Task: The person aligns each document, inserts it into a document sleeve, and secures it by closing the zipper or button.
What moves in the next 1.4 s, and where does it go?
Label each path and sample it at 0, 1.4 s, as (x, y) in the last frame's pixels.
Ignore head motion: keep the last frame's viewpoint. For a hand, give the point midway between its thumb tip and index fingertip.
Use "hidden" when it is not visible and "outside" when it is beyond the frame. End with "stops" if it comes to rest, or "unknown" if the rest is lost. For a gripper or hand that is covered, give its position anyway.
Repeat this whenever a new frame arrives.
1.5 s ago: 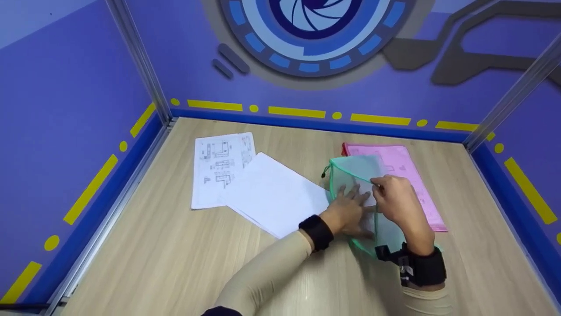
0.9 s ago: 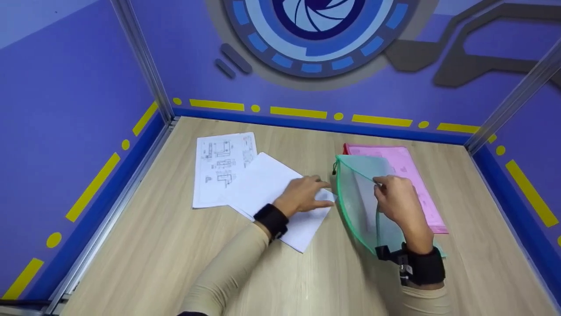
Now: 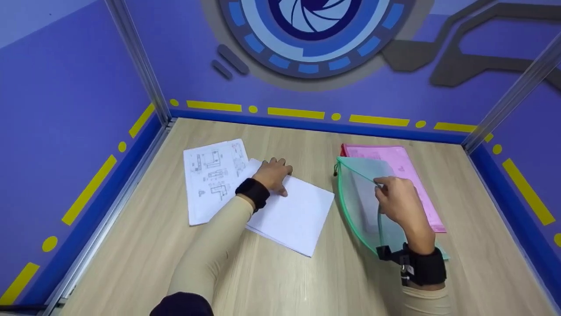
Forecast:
stack of blank white paper: (285, 207) (298, 146)
left hand: (292, 187) (293, 145)

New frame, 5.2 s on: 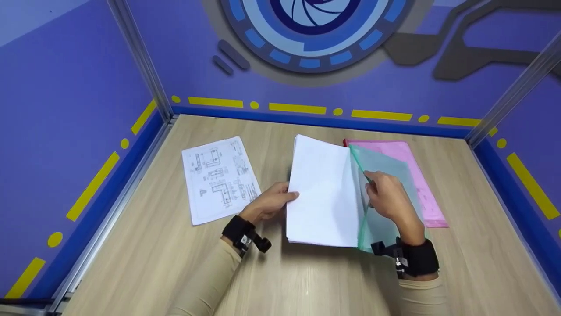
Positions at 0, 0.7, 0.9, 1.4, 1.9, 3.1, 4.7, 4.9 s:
green mesh zipper pouch: (392, 201) (385, 200) (381, 200) (374, 198) (368, 198) (359, 204) stops
stack of blank white paper: (329, 193) (332, 192) (330, 194) (330, 193) (330, 193) (340, 199) (332, 201) (332, 200)
left hand: (305, 197) (310, 196) (313, 197) (324, 197) (334, 199) (340, 206) (208, 187) unknown
right hand: (368, 181) (361, 179) (358, 180) (351, 181) (344, 180) (338, 184) stops

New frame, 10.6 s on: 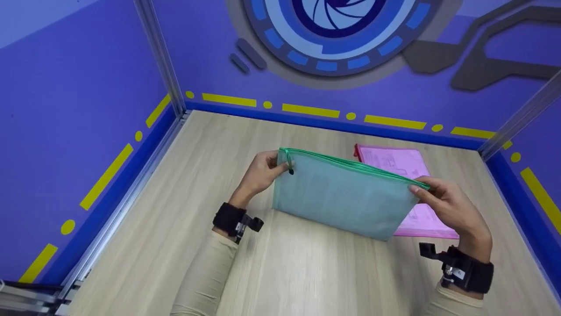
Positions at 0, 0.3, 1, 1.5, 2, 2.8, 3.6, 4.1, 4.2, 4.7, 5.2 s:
green mesh zipper pouch: (344, 194) (343, 197) (373, 202) (370, 201) (367, 200) (359, 199) (355, 200) stops
left hand: (296, 167) (296, 165) (321, 179) (322, 181) (317, 178) (322, 181) (316, 182) (315, 181) stops
right hand: (412, 194) (413, 189) (318, 179) (325, 178) (327, 178) (333, 186) (344, 180) (345, 179) (345, 179) (349, 178) (353, 176)

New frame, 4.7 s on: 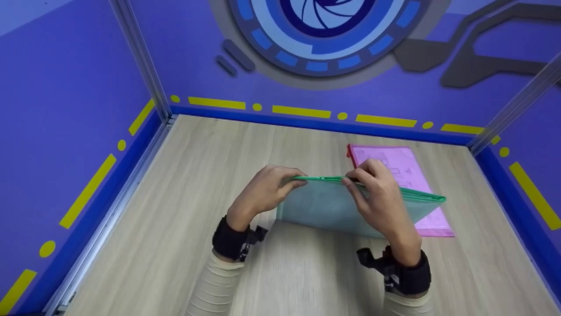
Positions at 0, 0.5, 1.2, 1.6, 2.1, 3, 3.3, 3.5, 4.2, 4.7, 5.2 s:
green mesh zipper pouch: (352, 205) (351, 205) (346, 205) (343, 204) (339, 203) (342, 204) (340, 203) (340, 202) (338, 202) stops
left hand: (309, 188) (307, 187) (303, 184) (301, 183) (297, 183) stops
right hand: (346, 184) (350, 182) (354, 181) (357, 179) (356, 178) (361, 178) (364, 177) (365, 178) (367, 177) (370, 176) (372, 176)

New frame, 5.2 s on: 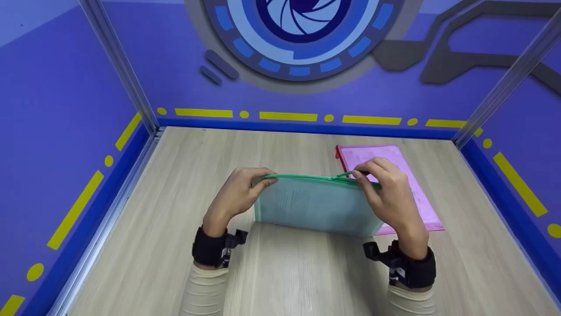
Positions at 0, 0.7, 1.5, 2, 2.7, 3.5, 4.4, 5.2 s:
green mesh zipper pouch: (323, 204) (320, 203) (319, 202) (317, 198) (316, 198) (314, 197) (312, 196) (310, 194)
left hand: (282, 185) (279, 183) (278, 183) (277, 183) (274, 181) (271, 181) (267, 178) (263, 177)
right hand: (356, 176) (359, 176) (363, 175) (366, 174) (368, 173) (371, 172) (377, 171) (380, 171)

